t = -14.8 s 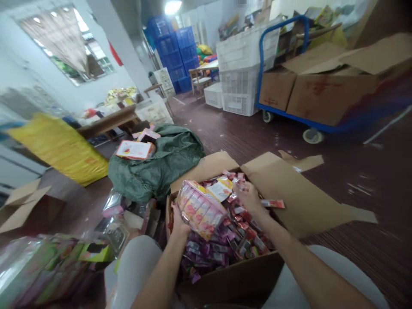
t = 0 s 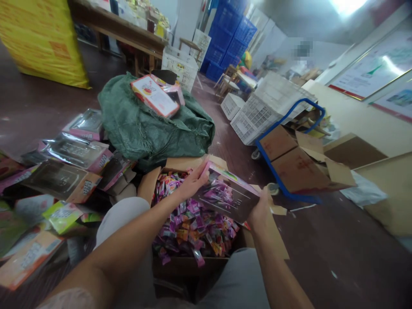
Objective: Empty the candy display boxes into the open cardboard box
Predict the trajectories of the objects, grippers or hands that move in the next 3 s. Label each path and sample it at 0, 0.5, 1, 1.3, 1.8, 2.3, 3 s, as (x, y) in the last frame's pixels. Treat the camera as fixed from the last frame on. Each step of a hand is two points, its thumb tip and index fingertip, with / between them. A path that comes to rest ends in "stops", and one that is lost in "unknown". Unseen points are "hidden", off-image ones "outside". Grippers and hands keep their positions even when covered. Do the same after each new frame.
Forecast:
pink candy display box with clear tray: (229, 192) (229, 187) (206, 155) (191, 150) (189, 149) (179, 146) (169, 144)
heap of pink and purple candy packets: (190, 223) (190, 223) (190, 223) (198, 209) (200, 207) (199, 204) (197, 196)
left hand: (209, 172)/(211, 154) (209, 172)/(212, 157) (182, 150)/(178, 142) (169, 147)/(167, 147) (162, 151)/(172, 151) (154, 147)/(164, 144) (142, 147)/(153, 144)

